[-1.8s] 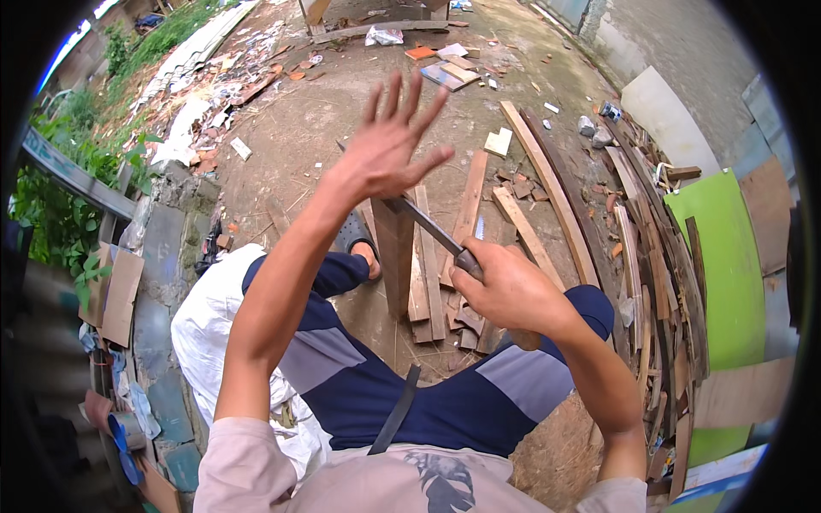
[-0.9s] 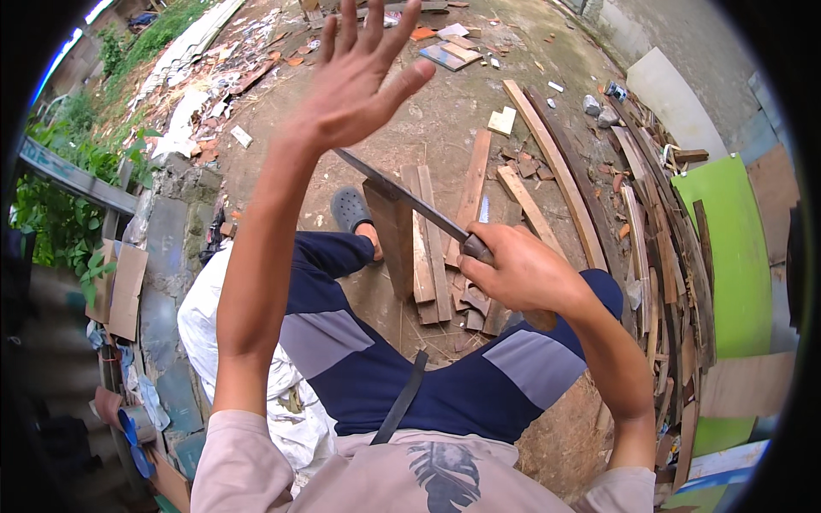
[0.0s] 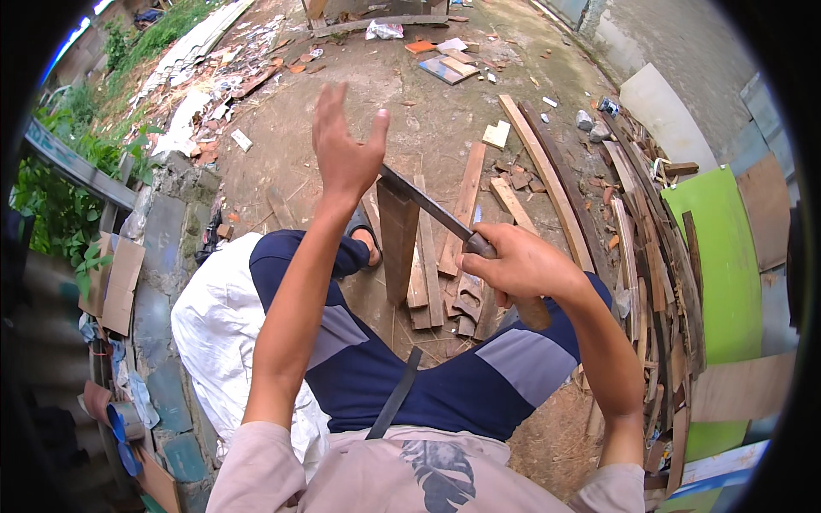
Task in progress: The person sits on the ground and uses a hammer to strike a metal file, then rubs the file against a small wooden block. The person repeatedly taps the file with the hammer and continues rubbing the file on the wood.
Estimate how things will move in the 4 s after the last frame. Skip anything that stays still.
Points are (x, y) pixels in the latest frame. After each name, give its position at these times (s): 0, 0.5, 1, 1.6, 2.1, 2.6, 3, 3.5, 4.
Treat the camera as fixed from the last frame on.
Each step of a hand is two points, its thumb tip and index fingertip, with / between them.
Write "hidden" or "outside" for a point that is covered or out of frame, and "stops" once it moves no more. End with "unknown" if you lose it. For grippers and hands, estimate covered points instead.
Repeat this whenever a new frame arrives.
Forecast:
machete with wooden handle: (452, 224) (440, 213) (383, 233) (374, 225) (420, 194) (427, 166) (395, 206) (360, 243) (339, 245)
brown wooden plank: (398, 240) (408, 244) (395, 232) (377, 210) (388, 223) (393, 217) (382, 196) (372, 216) (373, 226)
left hand: (389, 113)/(340, 83) (398, 132)/(384, 142) (396, 148)/(400, 146) (356, 149)/(367, 154) (345, 128)/(342, 139) (361, 139)/(361, 153) (371, 140)/(378, 156) (390, 173)/(400, 188) (385, 209)/(396, 218)
right hand: (463, 262)/(475, 262) (436, 251)/(449, 256) (411, 236)/(413, 255) (422, 217)/(413, 236) (469, 244)/(450, 228) (467, 190)/(469, 167) (417, 237)/(427, 244) (412, 182)/(418, 140) (405, 189)/(379, 177)

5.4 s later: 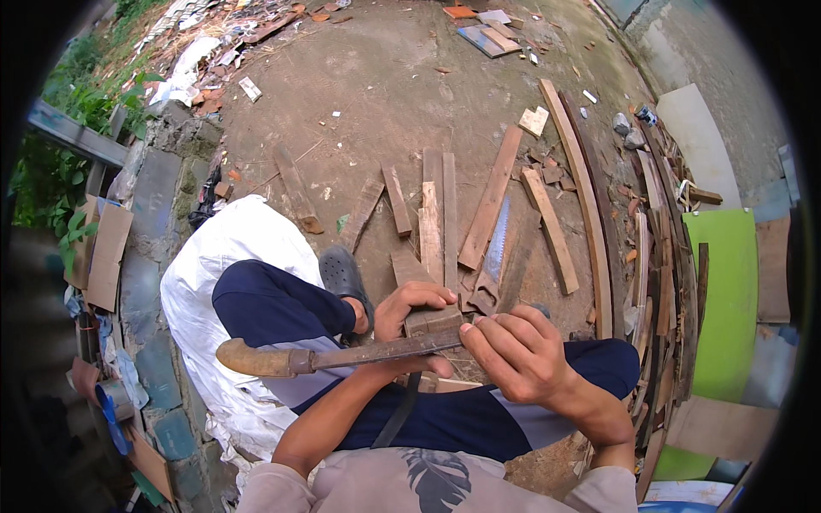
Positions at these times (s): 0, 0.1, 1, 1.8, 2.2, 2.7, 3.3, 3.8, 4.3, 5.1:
machete with wooden handle: (372, 353) (374, 357) (376, 356) (372, 343) (374, 345) (375, 259) (392, 148) (483, 122) (543, 172) (489, 163)
brown wooden plank: (418, 285) (420, 283) (423, 281) (423, 276) (423, 274) (441, 269) (451, 227) (504, 220) (543, 246) (522, 243)
claw hammer with wooden handle: hidden hidden hidden hidden hidden hidden hidden (603, 357) (566, 343) (587, 318)
left hand: (452, 384)/(436, 296) (459, 387)/(445, 310) (474, 362)/(453, 312) (475, 352)/(450, 302) (476, 352)/(453, 303) (476, 302)/(445, 239) (469, 195)/(461, 138) (517, 186)/(512, 142) (555, 237)/(561, 203) (515, 222)/(513, 178)
right hand: (480, 346)/(472, 326) (482, 352)/(475, 337) (487, 350)/(478, 335) (484, 339)/(476, 323) (486, 341)/(481, 325) (501, 279)/(492, 254) (492, 167)/(487, 155) (632, 212)/(637, 199) (556, 339)/(568, 338) (583, 328)/(582, 328)

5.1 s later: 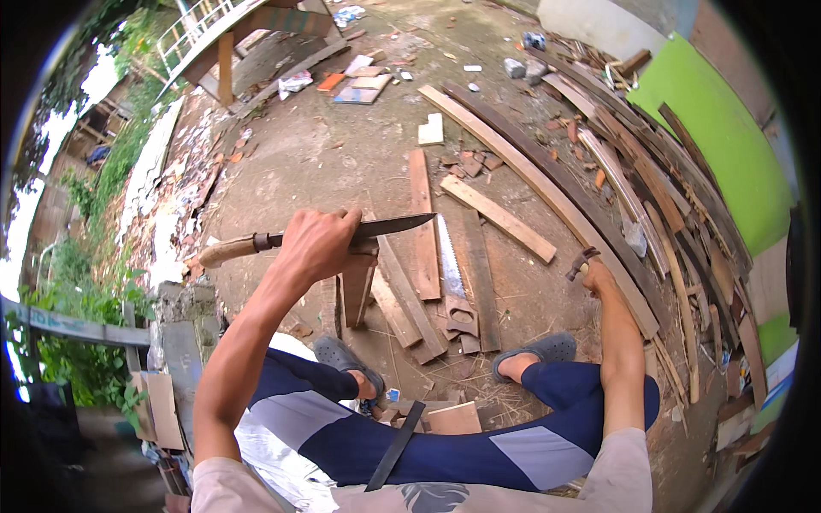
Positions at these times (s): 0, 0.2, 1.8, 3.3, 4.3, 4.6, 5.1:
machete with wooden handle: (314, 235) (262, 270) (259, 342) (298, 409) (262, 355) (253, 335) (239, 314)
brown wooden plank: (357, 282) (306, 308) (267, 344) (267, 344) (253, 336) (248, 328) (234, 332)
claw hammer with wooden handle: (588, 268) (552, 224) (332, 260) (473, 366) (373, 271) (350, 261) (311, 247)
left hand: (372, 260)/(346, 228) (320, 280)/(287, 257) (275, 357)/(243, 340) (326, 408)/(291, 378) (295, 356)/(275, 335) (287, 341)/(266, 316) (232, 333)/(215, 328)
right hand: (586, 281)/(587, 282) (552, 233)/(559, 235) (324, 297)/(318, 270) (366, 365)/(365, 348) (334, 307)/(323, 284) (331, 284)/(324, 270) (312, 266)/(304, 245)

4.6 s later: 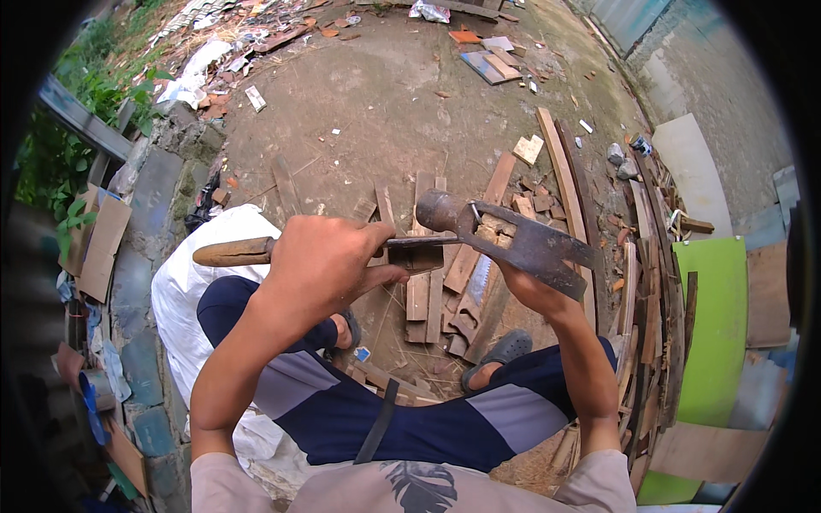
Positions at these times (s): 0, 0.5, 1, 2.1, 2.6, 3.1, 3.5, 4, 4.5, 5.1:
machete with wooden handle: (346, 246) (343, 210) (357, 203) (365, 214) (368, 211) (368, 207) (375, 211) (365, 193) (359, 193) (367, 199)
claw hammer with wooden handle: (516, 250) (505, 216) (574, 176) (555, 227) (558, 221) (616, 174) (593, 200) (611, 187) (558, 189) (556, 172)
left hand: (395, 281)/(382, 237) (304, 222)/(283, 201) (296, 208)/(289, 201) (310, 215)/(305, 211) (312, 214)/(306, 206) (306, 209)/(302, 207) (315, 214)/(315, 210) (307, 204)/(306, 202) (308, 201)/(308, 201) (327, 212)/(326, 210)
right hand: (488, 257)/(492, 241) (478, 226)/(484, 201) (523, 202)/(542, 192) (546, 249)/(542, 233) (538, 251)/(542, 238) (580, 198)/(563, 200) (572, 209)/(564, 228) (586, 187)/(576, 215) (535, 188)/(539, 212) (529, 172)/(534, 195)

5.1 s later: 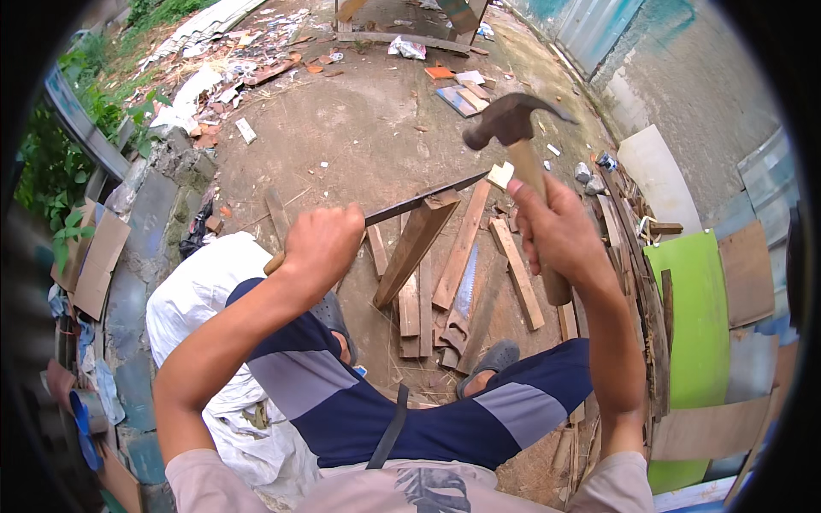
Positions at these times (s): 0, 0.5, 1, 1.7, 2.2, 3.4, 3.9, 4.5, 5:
machete with wooden handle: (378, 215) (380, 222) (384, 226) (370, 222) (380, 229) (491, 250) (499, 255) (494, 260) (486, 259)
brown wooden plank: (413, 248) (413, 248) (413, 248) (413, 248) (417, 241) (454, 245) (453, 239) (450, 240) (444, 238)
claw hammer with wooden handle: (531, 182) (538, 199) (526, 210) (514, 216) (512, 285) hidden hidden hidden hidden
left hand: (344, 226)/(342, 225) (349, 232)/(348, 229) (352, 233)/(351, 231) (341, 230)/(340, 228) (391, 237)/(365, 259) (490, 246)/(485, 260) (470, 263)/(446, 224) (460, 257)/(439, 231) (454, 256)/(431, 233)
right hand: (512, 183)/(516, 202) (524, 198)/(525, 214) (514, 211)/(517, 224) (503, 220)/(510, 235) (503, 283)/(505, 296) (504, 281)/(490, 280) (495, 300)/(496, 291) (497, 312)/(509, 286) (483, 314)/(488, 298)

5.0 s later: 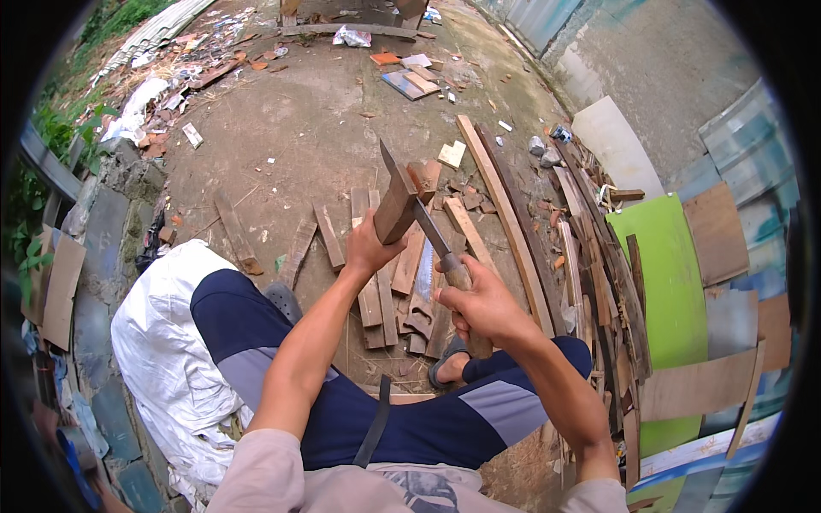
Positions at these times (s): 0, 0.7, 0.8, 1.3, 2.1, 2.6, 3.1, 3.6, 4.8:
machete with wooden handle: (434, 235) (482, 243) (466, 250) (506, 220) (535, 212) (533, 209) (500, 188) (435, 214) (398, 282)
brown wooden plank: (391, 221) (398, 257) (390, 252) (381, 231) (416, 264) (413, 257) (411, 241) (353, 234) (348, 228)
left hand: (404, 238)/(378, 216) (419, 261)/(396, 236) (417, 258)/(393, 233) (408, 235)/(370, 209) (435, 267)/(416, 243) (436, 263)/(416, 238) (426, 247)/(419, 227) (340, 200)/(351, 194) (334, 194)/(339, 208)
right hand: (436, 294)/(441, 277) (511, 276)/(514, 284) (496, 300)/(494, 292) (473, 278)/(480, 272) (478, 233)/(498, 234) (474, 224)/(495, 227) (454, 226)/(467, 220) (409, 260)/(416, 268) (397, 335)/(404, 334)

